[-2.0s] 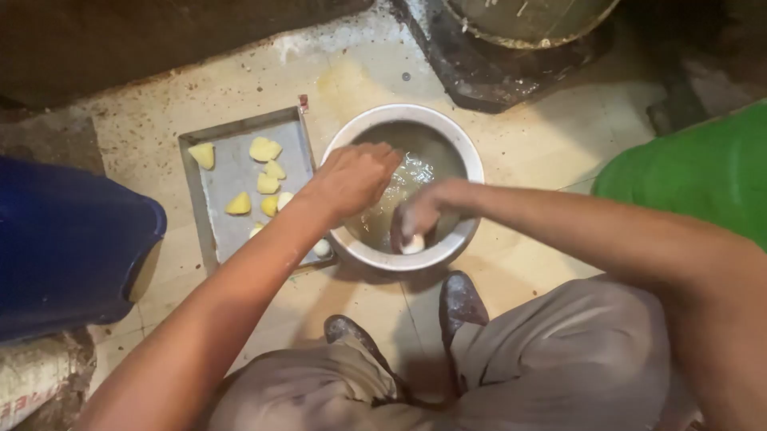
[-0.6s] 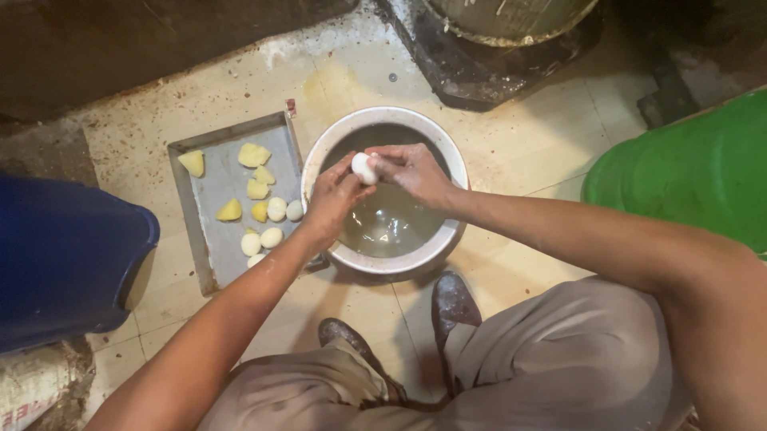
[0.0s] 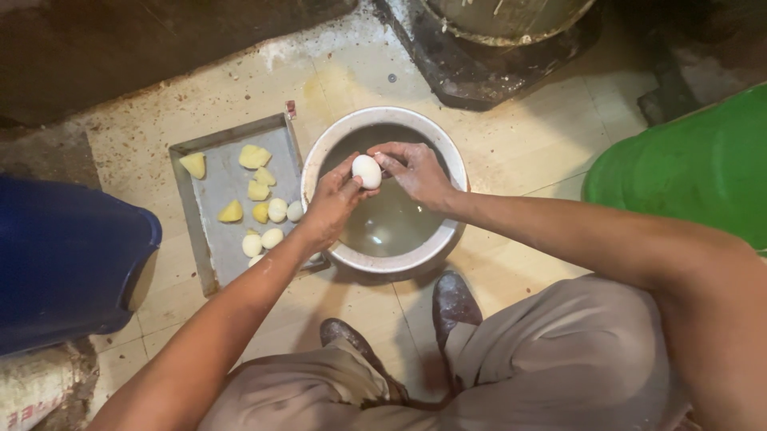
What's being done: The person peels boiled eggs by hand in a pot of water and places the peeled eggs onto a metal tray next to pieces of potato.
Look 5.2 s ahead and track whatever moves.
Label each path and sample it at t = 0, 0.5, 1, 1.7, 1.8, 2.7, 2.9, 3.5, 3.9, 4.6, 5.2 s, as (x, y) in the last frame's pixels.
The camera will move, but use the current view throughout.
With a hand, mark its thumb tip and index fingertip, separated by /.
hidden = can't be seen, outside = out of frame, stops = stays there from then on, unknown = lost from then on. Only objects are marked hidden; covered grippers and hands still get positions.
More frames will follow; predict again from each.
white boiled egg: (367, 171) (368, 173) (366, 174) (365, 175) (362, 174) (359, 166) (357, 167) (358, 172) (365, 173) (377, 170) (385, 168)
left hand: (360, 178)/(360, 155) (362, 180)/(363, 155) (368, 186)/(369, 158) (366, 185)/(363, 155) (361, 181)/(358, 156) (356, 178)/(354, 145) (362, 179)/(352, 149) (364, 176)/(361, 157) (346, 153)/(368, 175) (373, 249)/(380, 240) (364, 197)/(371, 184)
right hand: (374, 156)/(367, 153) (378, 163)/(370, 157) (392, 153)/(384, 146) (383, 160)/(377, 155) (386, 154)/(383, 152) (396, 150)/(392, 149) (375, 177)/(373, 157) (390, 177)/(383, 150) (365, 187)/(361, 161) (420, 214)/(419, 211) (374, 175)/(376, 170)

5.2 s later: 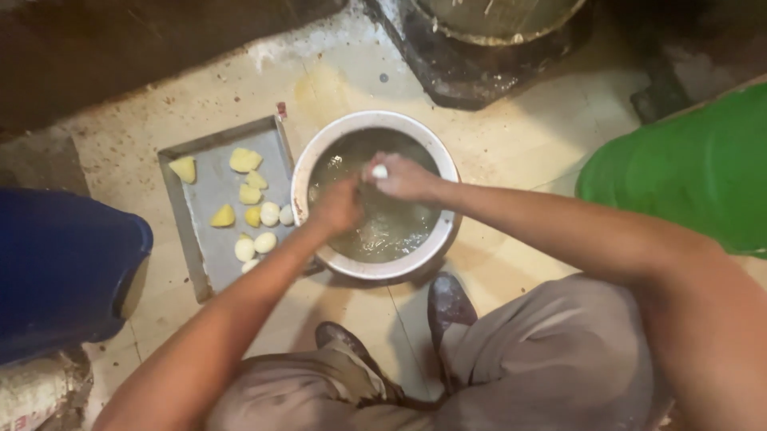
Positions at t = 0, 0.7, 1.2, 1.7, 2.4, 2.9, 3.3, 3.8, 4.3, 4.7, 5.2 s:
white boiled egg: (380, 172) (281, 168) (290, 194) stops
white boiled egg: hidden hidden hidden hidden (377, 246) (391, 248) (398, 262) (403, 260) (366, 182) stops
left hand: (361, 201)/(368, 187) (287, 132)/(290, 157) (268, 235)/(263, 207) (339, 178)/(340, 152) (362, 199)/(373, 171) (353, 192)/(358, 157) (356, 193)/(363, 162) (357, 191)/(361, 166) (355, 181)/(365, 173) (360, 180)/(368, 169) (369, 196)/(360, 165)
right hand: (370, 179)/(372, 174) (368, 209)/(355, 188) (396, 250)/(355, 236) (415, 252)/(383, 234) (392, 256)/(370, 233) (389, 247)/(386, 258) (388, 261)/(387, 266) (394, 269)/(386, 277) (371, 182)/(360, 170) (373, 172)/(362, 171) (390, 174)/(385, 146)

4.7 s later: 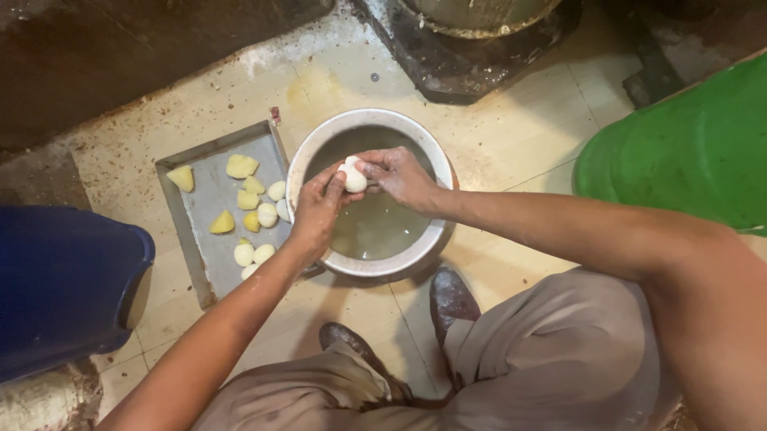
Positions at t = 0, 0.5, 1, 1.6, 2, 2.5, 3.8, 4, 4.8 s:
white boiled egg: (352, 176) (353, 176) (349, 172) (348, 176) (348, 187) (353, 195) hidden hidden (369, 182)
left hand: (346, 173)/(354, 162) (357, 189)/(346, 158) (348, 179)/(346, 156) (360, 187)/(352, 159) (358, 199)/(352, 165) (351, 185)/(342, 178) (363, 246)/(367, 232) (350, 245)/(351, 233) (342, 227)/(353, 216)
right hand: (359, 165)/(349, 164) (378, 166)/(371, 138) (362, 165)/(353, 158) (357, 170)/(355, 167) (351, 176)/(351, 175) (364, 184)/(364, 180) (401, 225)/(399, 218) (396, 214)/(390, 199) (356, 196)/(362, 187)

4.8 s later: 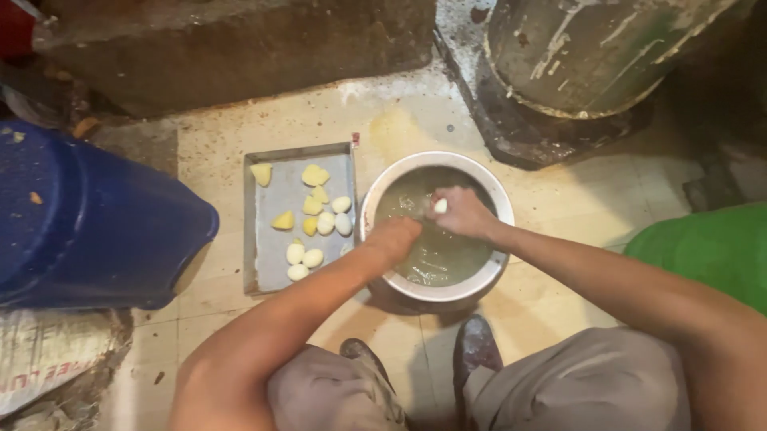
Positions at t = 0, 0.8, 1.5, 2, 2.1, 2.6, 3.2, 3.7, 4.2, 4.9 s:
white boiled egg: (441, 206) (323, 195) hidden hidden hidden hidden hidden hidden hidden hidden
white boiled egg: hidden hidden hidden hidden (441, 278) (443, 279) (426, 209) stops
left hand: (405, 241)/(416, 234) (333, 194)/(336, 181) (394, 187)/(400, 175) (406, 221)/(419, 209) (403, 222)/(414, 212) (402, 225)/(416, 212) (429, 215)/(427, 199) (425, 219)/(426, 192) (425, 216)/(418, 185) (429, 222)/(423, 187)
right hand: (427, 215)/(433, 210) (446, 240)/(430, 218) (464, 237)/(454, 223) (431, 268)/(429, 268) (436, 280)/(437, 288) (437, 282)/(427, 283) (428, 196)/(422, 199) (433, 196)/(428, 191) stops

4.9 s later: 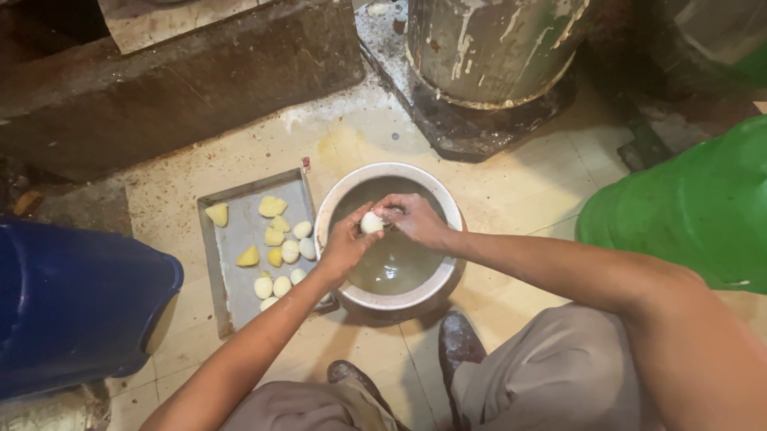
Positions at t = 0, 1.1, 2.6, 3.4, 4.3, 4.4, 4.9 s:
round aluminium pot: (388, 236) (388, 236) (388, 236) (388, 236) (388, 236) (388, 236) (368, 252)
left hand: (382, 236)/(371, 203) (366, 214)/(368, 207) (362, 264)/(369, 258) (348, 271)/(350, 266) (364, 235)/(369, 235) (365, 236)/(365, 238) (357, 209)/(354, 194)
right hand: (376, 213)/(375, 209) (375, 214)/(375, 206) (417, 250)/(415, 234) (421, 238)/(426, 240) (413, 235)/(429, 231) (418, 234)/(430, 232) (413, 217)/(406, 177)

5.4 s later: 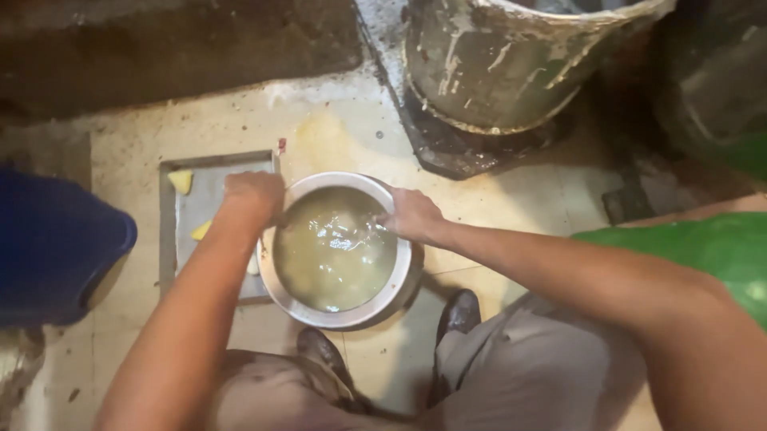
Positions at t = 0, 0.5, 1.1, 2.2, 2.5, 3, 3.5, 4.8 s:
white boiled egg: (266, 209) (266, 209) (266, 209) (266, 209) (265, 173) (297, 101) stops
round aluminium pot: (334, 249) (337, 237) (374, 198) (377, 182) stops
rectangular metal tray: (221, 229) (221, 229) (221, 229) (231, 225) (232, 183) (256, 143) stops
left hand: (286, 232)/(270, 202) (281, 232)/(261, 232) (318, 199)/(300, 190) (248, 267)/(244, 273) (259, 255)/(256, 265) (275, 186)/(268, 189) (352, 204)/(355, 197) (370, 256)/(374, 242)
right hand: (373, 221)/(378, 196) (394, 224)/(391, 196) (414, 163)/(422, 152) (391, 205)/(396, 192) (403, 221)/(404, 210) (410, 217)/(404, 204) (409, 212)/(406, 205) (424, 229)/(415, 219)

